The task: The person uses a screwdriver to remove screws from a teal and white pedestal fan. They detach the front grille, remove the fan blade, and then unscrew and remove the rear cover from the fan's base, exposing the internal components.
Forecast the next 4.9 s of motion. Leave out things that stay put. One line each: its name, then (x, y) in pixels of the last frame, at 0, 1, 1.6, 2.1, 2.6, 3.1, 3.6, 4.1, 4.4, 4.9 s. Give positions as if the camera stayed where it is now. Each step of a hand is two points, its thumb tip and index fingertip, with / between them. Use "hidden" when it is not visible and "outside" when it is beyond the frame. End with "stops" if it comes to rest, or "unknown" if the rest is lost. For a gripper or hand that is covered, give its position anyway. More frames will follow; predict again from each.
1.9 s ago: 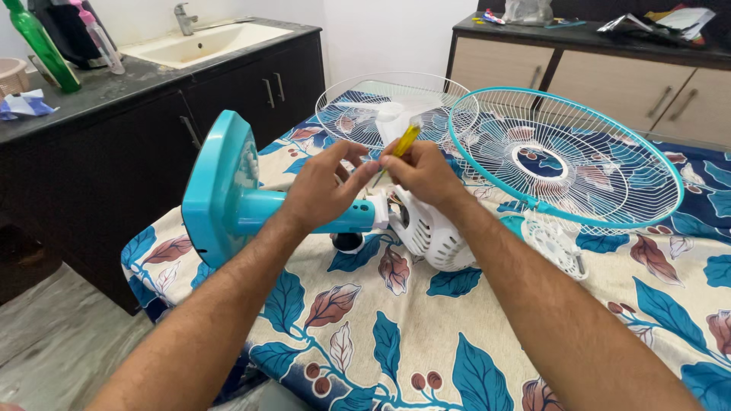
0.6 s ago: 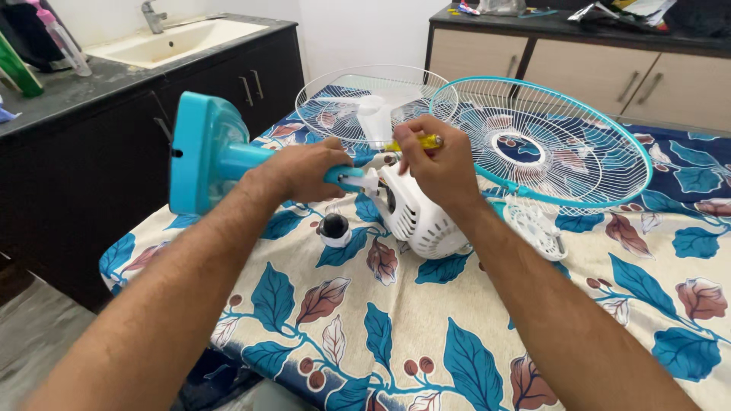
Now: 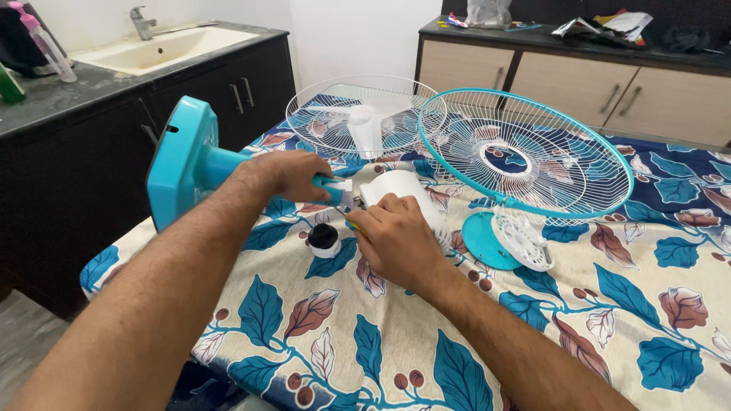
yellow-handled screwdriver: (352, 224) (405, 166) (355, 169) (345, 171) (341, 182) (340, 175) (339, 172) (340, 165) (337, 168) (341, 158)
teal fan base with neck: (203, 166) (211, 202) (198, 213) stops
white fan motor housing: (407, 199) (400, 224) (401, 231) stops
left hand: (327, 204)/(327, 179) (318, 215)/(325, 179) (330, 233)/(312, 199) (330, 234)/(313, 206) (357, 153)/(363, 143) (358, 155)/(335, 150) (354, 151)/(349, 146) (356, 155)/(330, 150) (354, 157)/(327, 154) (354, 161)/(335, 154)
right hand: (357, 235)/(349, 217) (399, 160)/(400, 159) (349, 167)/(353, 166) (337, 173)/(345, 170) (342, 173)/(342, 171) (336, 179)/(339, 181) (333, 183)/(341, 189) (331, 187)/(338, 187) (329, 190)/(340, 191) (334, 185)/(343, 186)

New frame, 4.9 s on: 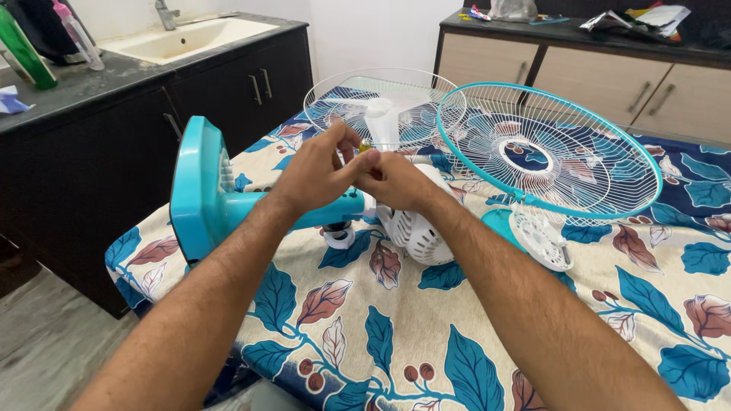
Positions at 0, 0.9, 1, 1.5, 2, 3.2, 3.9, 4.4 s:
yellow-handled screwdriver: (361, 154) (365, 195) (361, 196) (350, 172) (350, 176) (369, 184) (356, 231) (355, 225)
teal fan base with neck: (218, 201) (222, 166) (223, 167) (222, 174) (214, 176) (226, 182) (232, 154) (231, 152)
white fan motor housing: (419, 225) (431, 218) (430, 212) (431, 203) (431, 203) (429, 216) stops
left hand: (375, 157)/(356, 150) (324, 214)/(330, 177) (325, 213)/(330, 177) (326, 215)/(329, 173) (331, 215)/(345, 173) (341, 214)/(351, 179) (338, 201)/(349, 171) (340, 205)/(351, 170)
right hand: (353, 180)/(361, 182) (355, 215)/(351, 179) (356, 216)/(351, 180) (357, 195)/(351, 172) (356, 200)/(353, 173) (353, 205)/(368, 168) (354, 248)/(350, 230) (356, 237)/(360, 211)

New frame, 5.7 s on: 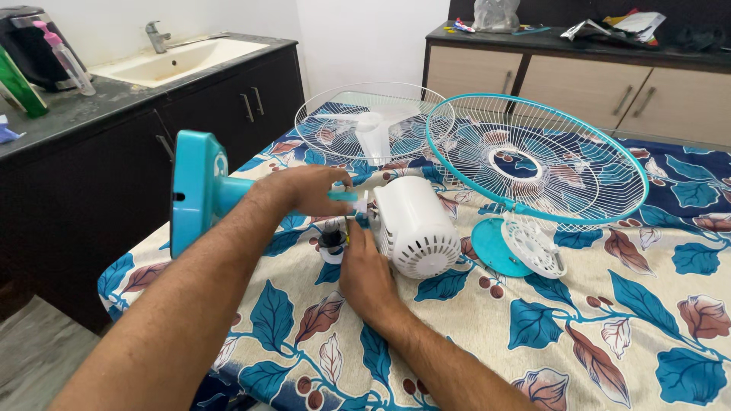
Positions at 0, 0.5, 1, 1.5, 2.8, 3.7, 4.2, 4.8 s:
yellow-handled screwdriver: (348, 237) (370, 221) (394, 203) (423, 182) (389, 199) (387, 202) (388, 206) (403, 202)
teal fan base with neck: (215, 192) (212, 204) (206, 234) (206, 234) (186, 211) (188, 209) (182, 236) (240, 174)
white fan motor housing: (415, 226) (415, 226) (415, 226) (415, 226) (412, 211) (412, 214) (406, 215) (408, 220)
small metal screw: hidden hidden (324, 175) (391, 175) hidden hidden hidden hidden
left hand: (347, 212)/(346, 186) (351, 175)/(340, 176) (336, 171)/(334, 165) (395, 175)/(402, 165) (312, 250)/(328, 202) (304, 240)/(322, 200) (323, 258)/(310, 223) (321, 232)/(338, 194)
right hand: (348, 252)/(352, 220) (346, 262)/(353, 229) (375, 237)/(374, 222) (404, 183)/(401, 178) (378, 223)/(400, 206) (385, 210)/(395, 209) (385, 210)/(391, 208) (399, 207)/(402, 200)

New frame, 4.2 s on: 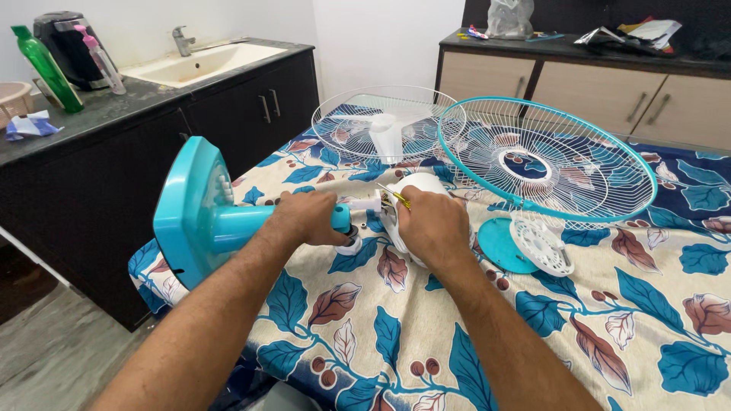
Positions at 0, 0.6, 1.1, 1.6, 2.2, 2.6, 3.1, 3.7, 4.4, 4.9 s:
yellow-handled screwdriver: (402, 200) (416, 197) (445, 174) (440, 204) (441, 206) (463, 211) (471, 191) (465, 179) (431, 213) (432, 224)
teal fan base with neck: (214, 221) (266, 167) (276, 166) (279, 169) (279, 169) (279, 169) (279, 169) (279, 169) (265, 168) (281, 177)
white fan motor housing: (419, 208) (421, 213) (423, 220) (423, 215) (422, 214) (427, 217) (434, 192) (422, 167) (436, 171) (436, 171)
left hand: (340, 248)/(328, 216) (338, 225)/(355, 189) (365, 231)/(362, 185) (369, 212)/(362, 198) (373, 226)/(363, 204) (390, 230)/(373, 208) (393, 209)/(384, 194) (412, 197)/(380, 187) (356, 205)/(356, 162) (384, 207)/(377, 162)
right hand: (399, 204)/(405, 202) (412, 201)/(416, 195) (431, 172)/(432, 177) (402, 220)/(452, 196) (407, 246)/(449, 203) (423, 244)/(461, 199) (436, 228)/(462, 176) (448, 191)/(468, 176) (424, 219)/(430, 197) (423, 226)/(431, 200)

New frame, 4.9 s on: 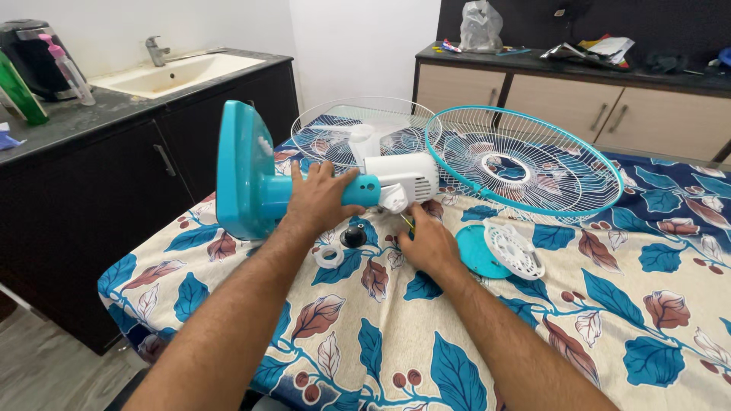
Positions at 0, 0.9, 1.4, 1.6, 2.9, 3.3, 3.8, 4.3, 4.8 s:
yellow-handled screwdriver: (410, 229) (403, 218) (397, 218) (409, 199) hidden hidden (431, 230) (445, 226) (452, 235)
teal fan base with neck: (258, 185) (280, 186) (271, 202) (273, 202) (352, 211) (358, 207) (362, 206) (391, 202) (383, 216)
left hand: (363, 214)/(355, 170) (262, 184)/(228, 165) (273, 178)/(232, 171) (278, 174)/(234, 169) (405, 202)/(376, 162) (397, 194)/(393, 147) (400, 188)/(375, 161) (418, 196)/(433, 145) (385, 220)/(400, 166)
right hand: (402, 232)/(409, 206) (382, 213)/(397, 218) (380, 210)/(385, 227) (388, 185)/(390, 200) (395, 145)/(384, 163) (446, 175)/(431, 174) (430, 232)/(423, 229) (437, 229)/(441, 215) (441, 234)/(438, 222)

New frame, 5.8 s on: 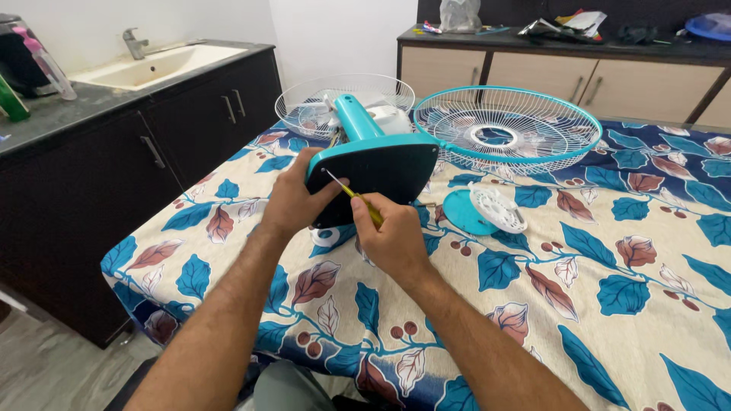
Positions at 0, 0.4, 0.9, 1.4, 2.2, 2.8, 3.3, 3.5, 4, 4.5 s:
left hand: (346, 186)/(326, 156) (354, 179)/(320, 139) (348, 186)/(323, 157) (351, 187)/(324, 158) (352, 187)/(329, 167) stops
right hand: (356, 204)/(355, 205) (365, 192)/(366, 190) (362, 203)/(362, 204) (363, 203)/(361, 208) (362, 204)/(347, 226) (348, 199)/(361, 215) (349, 204)/(362, 211) (353, 191)/(361, 212) (347, 196)/(367, 202) (354, 186)/(371, 206)

